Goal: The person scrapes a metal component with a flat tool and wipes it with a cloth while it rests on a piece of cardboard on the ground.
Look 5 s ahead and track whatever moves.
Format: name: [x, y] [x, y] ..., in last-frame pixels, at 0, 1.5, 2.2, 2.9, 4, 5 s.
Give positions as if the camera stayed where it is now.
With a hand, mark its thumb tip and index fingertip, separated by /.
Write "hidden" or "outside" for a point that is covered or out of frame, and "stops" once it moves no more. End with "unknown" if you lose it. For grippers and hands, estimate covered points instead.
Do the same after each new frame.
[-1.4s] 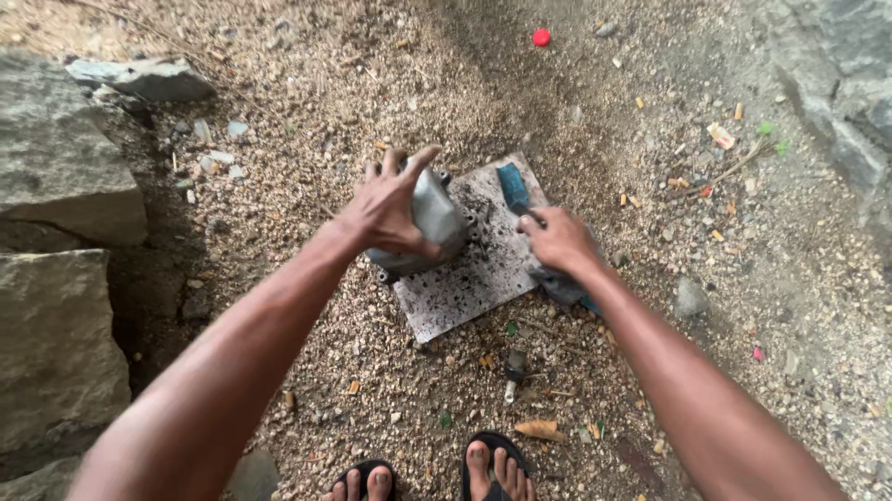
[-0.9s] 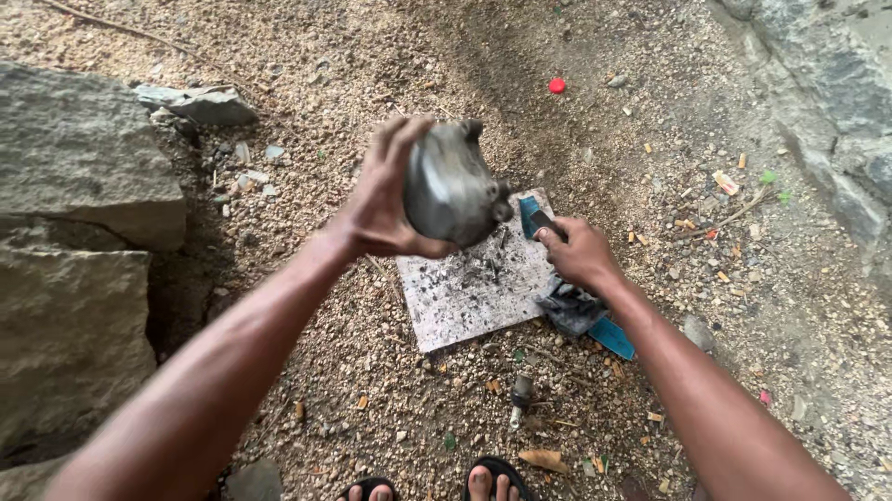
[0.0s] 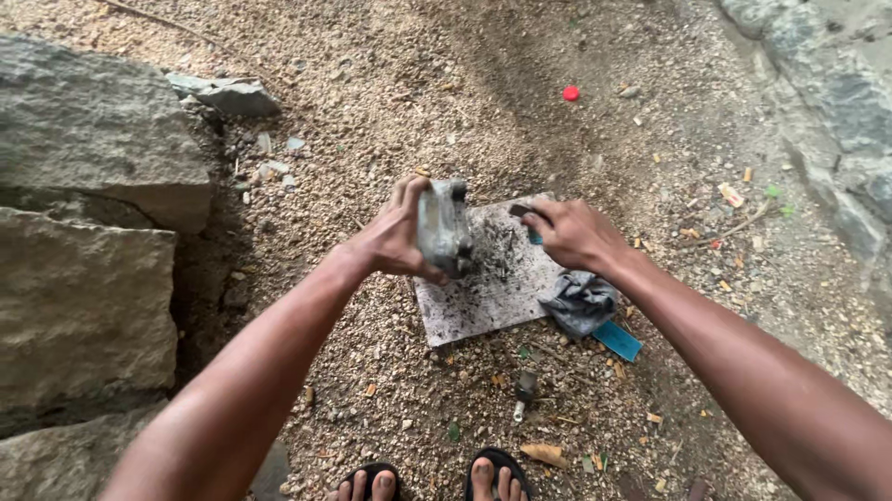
grey metal housing: [443, 228] [476, 222] [485, 223] stops
flat metal scraper blade: [527, 212] [499, 194] [512, 200] [513, 213] [516, 224] [513, 214]
left hand: [439, 284]/[428, 181] [468, 266]/[471, 175] [479, 264]/[482, 174] [480, 256]/[483, 174] [477, 256]/[482, 169] [477, 260]/[478, 166]
right hand: [532, 219]/[527, 217] [505, 193]/[531, 204] [519, 200]/[543, 217] [524, 215]/[543, 231] [531, 218]/[543, 239] [519, 216]/[547, 239]

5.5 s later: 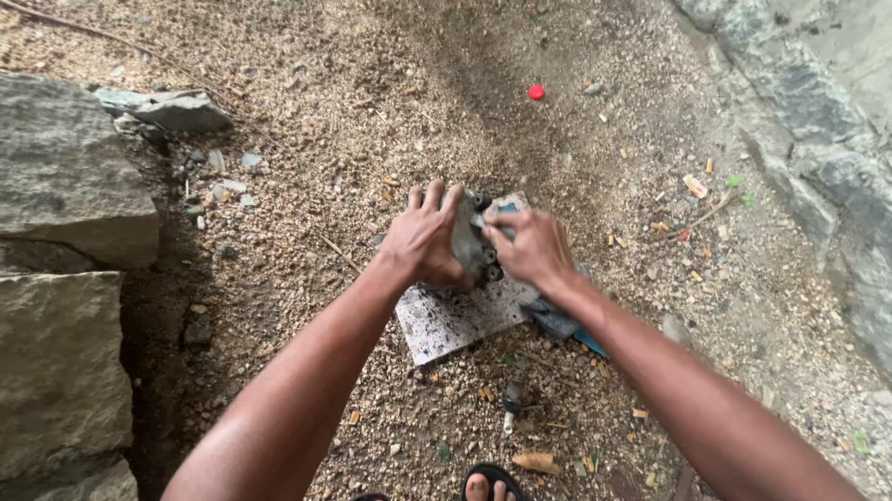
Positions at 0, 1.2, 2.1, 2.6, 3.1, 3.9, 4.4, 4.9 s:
grey metal housing: [468, 241] [446, 256] [443, 252] [454, 259] [448, 254] [422, 244] stops
flat metal scraper blade: [491, 224] [517, 235] [538, 210] [542, 166] [539, 195] [506, 188] [498, 204] [489, 182]
left hand: [458, 279]/[456, 185] [442, 301]/[477, 210] [459, 232]/[451, 178] [475, 242]/[486, 207] [469, 240]/[468, 214] [438, 239]/[440, 190] stops
right hand: [493, 226]/[487, 225] [505, 243]/[509, 238] [527, 213]/[526, 207] [527, 193]/[523, 186] [522, 209]/[519, 215] [484, 225]/[485, 221] [484, 222]/[475, 227] [478, 215]/[474, 217]

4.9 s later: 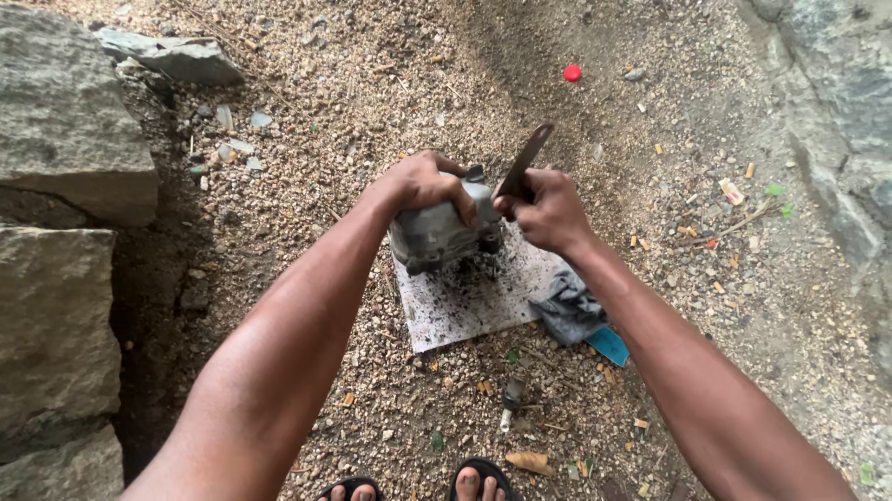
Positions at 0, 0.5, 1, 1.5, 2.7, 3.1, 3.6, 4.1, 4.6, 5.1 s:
flat metal scraper blade: [521, 166] [522, 179] [504, 191] [513, 194] [512, 204] [529, 204] [499, 213] [516, 276] stops
blue plastic piece: [535, 210] [535, 210] [535, 210] [535, 210] [535, 210] [535, 210] [535, 210] [535, 210] [538, 194] [518, 224]
right hand: [506, 200]/[501, 202] [507, 215]/[507, 221] [503, 224]/[489, 231] [507, 219]/[494, 226] [500, 211]/[499, 227] [533, 239]/[514, 240] [505, 242]/[497, 252] [523, 259]/[531, 258] [529, 211]/[532, 206] [527, 233]/[500, 234]

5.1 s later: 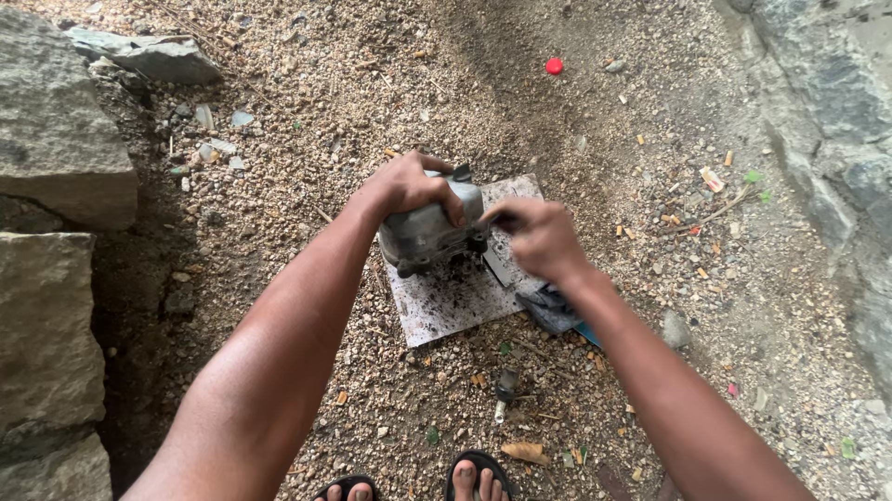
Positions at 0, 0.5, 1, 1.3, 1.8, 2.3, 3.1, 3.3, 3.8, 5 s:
blue plastic piece: [498, 220] hidden hidden hidden [481, 235] [504, 235] [512, 234] [514, 229] [487, 248] hidden
left hand: [447, 217]/[451, 168] [455, 216]/[453, 169] [458, 216]/[455, 169] [457, 213]/[449, 170] [457, 213]/[448, 169] [453, 217]/[449, 172] [463, 223]/[452, 177] stops
right hand: [510, 227]/[483, 229] [508, 233]/[482, 239] [498, 241]/[476, 245] [501, 231]/[470, 246] [508, 223]/[481, 230] [525, 219]/[499, 229] [528, 226]/[509, 237] [542, 225]/[517, 233] [510, 227]/[486, 243] [509, 230]/[487, 236]

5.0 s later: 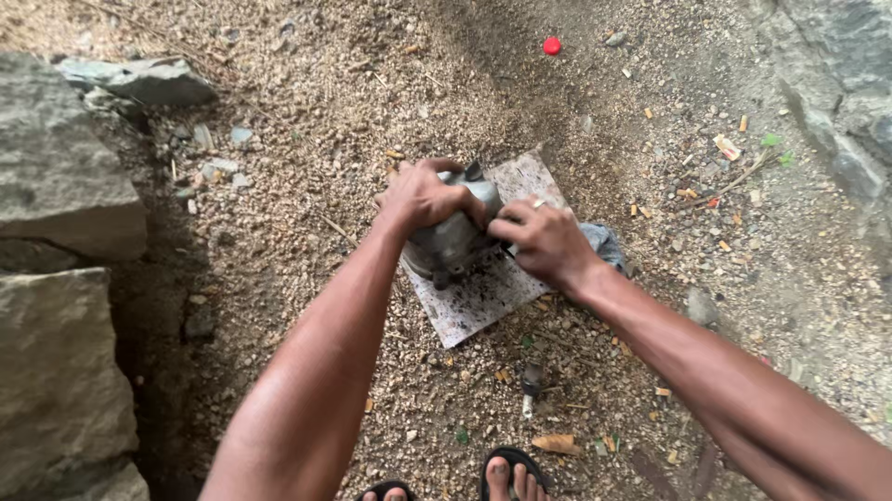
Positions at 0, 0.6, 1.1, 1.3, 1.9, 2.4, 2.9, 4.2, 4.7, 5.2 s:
grey metal housing: [450, 231] [449, 232] [446, 232] [448, 229] [448, 231] [419, 224] [356, 227] stops
blue plastic piece: hidden hidden hidden hidden hidden [484, 239] hidden [421, 232] [408, 234] [414, 219]
left hand: [476, 218]/[458, 168] [477, 214]/[456, 167] [471, 213]/[454, 170] [468, 213]/[452, 167] [471, 219]/[451, 169] [443, 209]/[427, 160] [373, 216]/[354, 162] [379, 197]/[360, 155] [372, 200]/[355, 156] [372, 200]/[354, 156]
right hand: [518, 224]/[497, 232] [513, 232]/[488, 235] [523, 212]/[495, 224] [521, 217]/[493, 224] [519, 206]/[495, 224] [485, 221]/[463, 226] [429, 207]/[402, 218] [429, 204]/[408, 219] [430, 199]/[411, 215] [444, 206]/[419, 217]

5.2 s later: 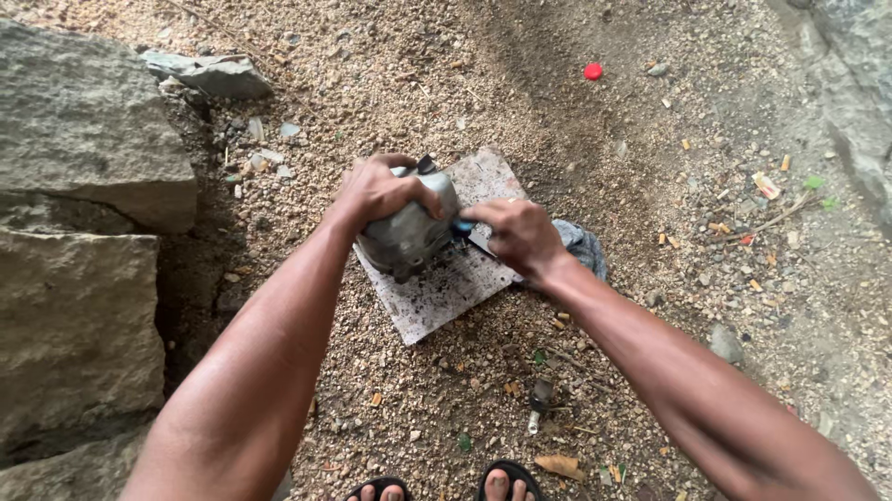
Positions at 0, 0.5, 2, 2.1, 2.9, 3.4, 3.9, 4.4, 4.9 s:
flat metal scraper blade: [481, 244] [481, 244] [481, 244] [481, 244] [481, 244] [481, 244] [481, 244] [481, 244] [504, 242]
blue plastic piece: [464, 225] [452, 246] [480, 232] [480, 232] [480, 232] [480, 232] [480, 232] [487, 244] hidden
grey cloth rag: [578, 250] [578, 250] [544, 219] [477, 204] [483, 149] [471, 184] [570, 217] [581, 250] [581, 250]
left hand: [425, 204]/[412, 162] [419, 204]/[408, 159] [430, 207]/[407, 159] [423, 207]/[407, 162] [410, 194]/[401, 154] [411, 187]/[402, 158] [414, 184]/[411, 175] [423, 171]/[414, 212] [432, 182]/[424, 202]
right hand: [492, 217]/[467, 225] [467, 216]/[445, 231] [539, 188]/[546, 194] [490, 198]/[488, 180] [490, 121]/[498, 119] [470, 202]/[462, 182] [583, 198]/[566, 184] [496, 258]/[479, 223] [504, 247]/[499, 241]

